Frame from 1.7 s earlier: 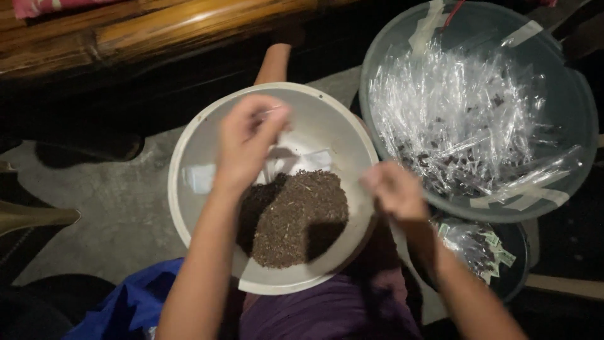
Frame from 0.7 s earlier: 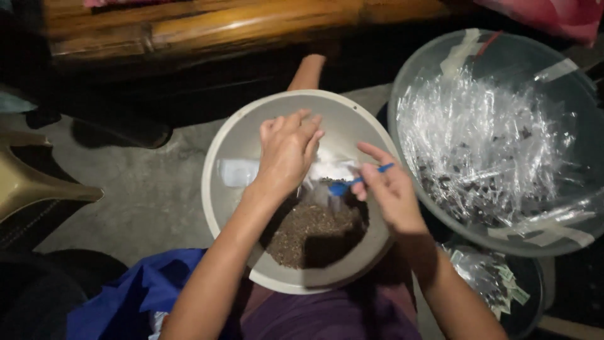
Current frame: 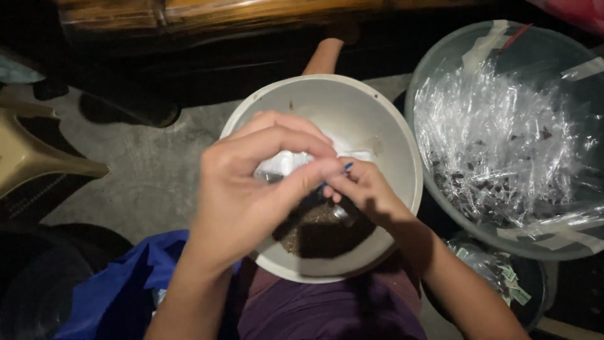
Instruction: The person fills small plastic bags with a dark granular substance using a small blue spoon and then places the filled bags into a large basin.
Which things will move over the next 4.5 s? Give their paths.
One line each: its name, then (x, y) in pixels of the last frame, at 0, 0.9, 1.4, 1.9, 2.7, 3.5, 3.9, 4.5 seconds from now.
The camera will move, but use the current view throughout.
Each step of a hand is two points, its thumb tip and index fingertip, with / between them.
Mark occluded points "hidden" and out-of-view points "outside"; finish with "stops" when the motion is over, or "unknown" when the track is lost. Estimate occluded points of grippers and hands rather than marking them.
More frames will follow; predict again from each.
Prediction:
small blue spoon: (335, 178) (358, 174) (375, 171) hidden hidden (371, 197) (365, 206) (420, 210)
small clear plastic bag: (340, 208) (344, 199) (349, 215) (351, 204) (352, 189) (341, 192) (335, 176) (365, 163)
left hand: (332, 172)/(327, 157) (337, 209)/(313, 187) (353, 226)/(344, 209) (361, 181)/(344, 163) (335, 183)/(344, 174) (341, 186)/(339, 180) (320, 146)/(324, 159) (338, 87)/(340, 100)
right hand: (332, 181)/(326, 182) (333, 201)/(319, 192) (379, 154)/(368, 169) (330, 208)/(330, 202) (367, 188)/(359, 171) (365, 194)/(354, 192) (341, 191)/(342, 196) (397, 196)/(393, 203)

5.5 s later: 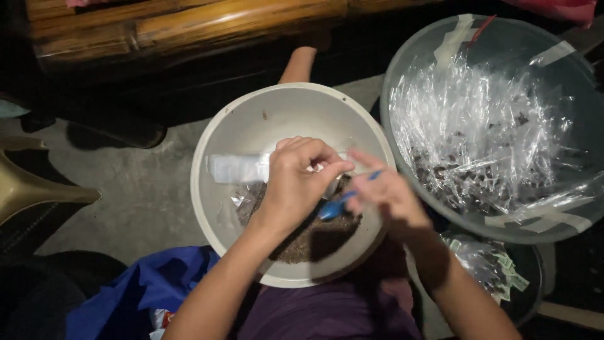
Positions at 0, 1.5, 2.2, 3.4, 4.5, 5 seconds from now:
small blue spoon: (345, 198) hidden hidden (358, 223) hidden (332, 191)
small clear plastic bag: (332, 184) hidden (336, 190) (310, 175) hidden hidden
left hand: (349, 167)/(340, 167) (358, 203)/(341, 163) (319, 191)/(329, 180) (274, 113)/(274, 120) (344, 157)/(347, 151) (309, 215)/(280, 201)
right hand: (362, 182)/(353, 156) (324, 195)/(319, 195) (338, 205)/(332, 179) (337, 216)/(337, 214) (328, 170)/(315, 166) (329, 189)/(330, 203)

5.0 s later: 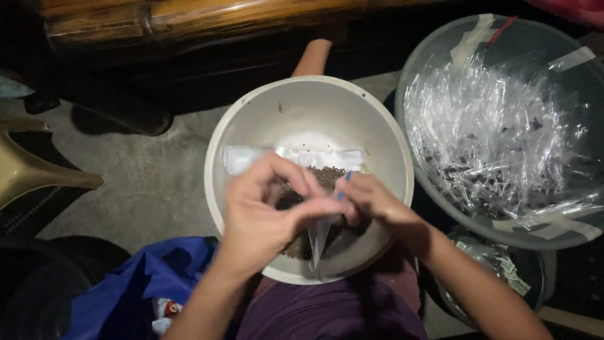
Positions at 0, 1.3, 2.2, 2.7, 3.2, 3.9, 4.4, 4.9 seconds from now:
small blue spoon: (344, 186) hidden (372, 191) (361, 216) (359, 207) (356, 197) (372, 180) (353, 193)
small clear plastic bag: (319, 236) (319, 189) (338, 193) (322, 185) hidden hidden hidden hidden
small clear plastic bag: hidden hidden hidden hidden (334, 179) (348, 172) (318, 185) (322, 180)
left hand: (333, 207)/(305, 192) (298, 150)/(303, 154) (340, 199)/(334, 189) (276, 129)/(281, 137) (337, 159)/(316, 159) (336, 180)/(337, 179) (320, 180)/(326, 171) (312, 160)/(311, 150)
right hand: (342, 183)/(342, 198) (343, 224)/(341, 220) (348, 197)/(346, 202) (343, 207)/(345, 218) (487, 152)/(496, 147) (367, 172)/(352, 162) (379, 161)/(373, 159) (356, 184)/(352, 185)

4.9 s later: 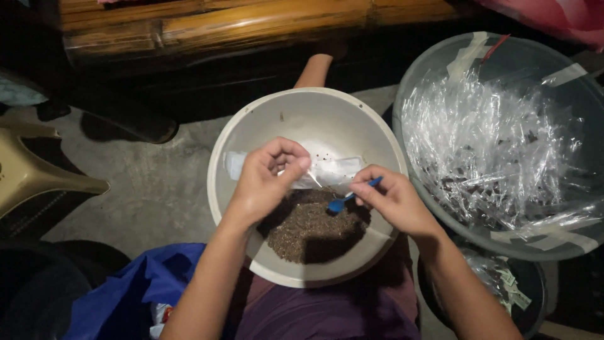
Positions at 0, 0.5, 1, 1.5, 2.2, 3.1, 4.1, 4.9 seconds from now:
small blue spoon: (351, 196) (355, 212) (334, 184) (351, 167) (367, 189) (360, 166) (337, 184) hidden
small clear plastic bag: (321, 183) (314, 186) (332, 169) (336, 197) (342, 242) (342, 189) (314, 227) (322, 223)
left hand: (311, 163)/(310, 154) (298, 135)/(268, 107) (341, 163)/(333, 142) (349, 204)/(342, 196) (362, 227)/(349, 200) (341, 172)/(338, 167) (340, 220)/(313, 199) (349, 196)/(338, 176)
right hand: (354, 188)/(351, 188) (351, 201)/(344, 184) (335, 176)/(329, 175) (345, 186)/(339, 183) (377, 175)/(365, 188) (348, 171)/(335, 168) (335, 195)/(330, 191) (400, 160)/(380, 159)

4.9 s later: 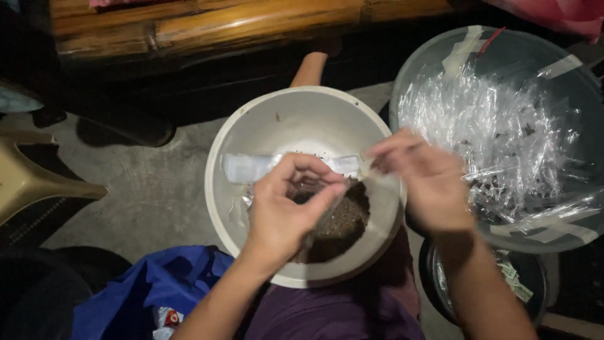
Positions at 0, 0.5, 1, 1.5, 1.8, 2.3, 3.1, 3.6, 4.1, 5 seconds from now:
small blue spoon: hidden hidden hidden (448, 156) (413, 162) (371, 170) (369, 203) (436, 183) (497, 165) (404, 179)
small clear plastic bag: (316, 222) (343, 166) (358, 180) (374, 157) (324, 184) (345, 188) (342, 197) (338, 163) hidden hidden
left hand: (342, 194)/(331, 174) (338, 172)/(337, 169) (338, 181)/(342, 190) (335, 164)/(345, 176) (321, 163)/(328, 166) (334, 177)/(340, 183) (339, 181)/(336, 183) (316, 97)/(310, 102) (347, 162)/(340, 159) (347, 166)/(344, 159)
right hand: (392, 157)/(373, 157) (328, 194)/(324, 188) (389, 150)/(387, 152) (411, 140)/(410, 156) (330, 228)/(322, 231) (350, 165)/(355, 171) (347, 194)/(346, 193) (369, 199)/(366, 204) (482, 160)/(496, 150) (322, 180)/(316, 177)

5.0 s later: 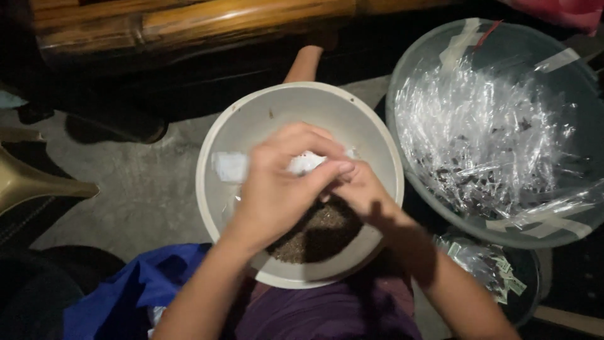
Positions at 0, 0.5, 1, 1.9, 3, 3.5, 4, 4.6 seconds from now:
small blue spoon: (403, 177) (343, 186) hidden hidden hidden (383, 211) (356, 223) (324, 237)
stack of empty plastic bags: (293, 164) (293, 164) (293, 164) (293, 164) (293, 164) (293, 164) (293, 171) (316, 171)
small clear plastic bag: (343, 175) (307, 238) (318, 217) (334, 188) (328, 194) (329, 165) hidden hidden
left hand: (348, 166)/(345, 159) (333, 219)/(317, 210) (347, 182)/(331, 160) (327, 186)/(335, 177) (271, 116)/(273, 115) (296, 108)/(300, 121) (288, 182)/(283, 158) (308, 188)/(317, 157)
right hand: (320, 178)/(314, 175) (346, 173)/(340, 187) (352, 188)/(351, 183) (342, 188)/(336, 176) (340, 201)/(337, 200) (356, 199)/(357, 205) (426, 175)/(434, 164) (318, 191)/(310, 160)

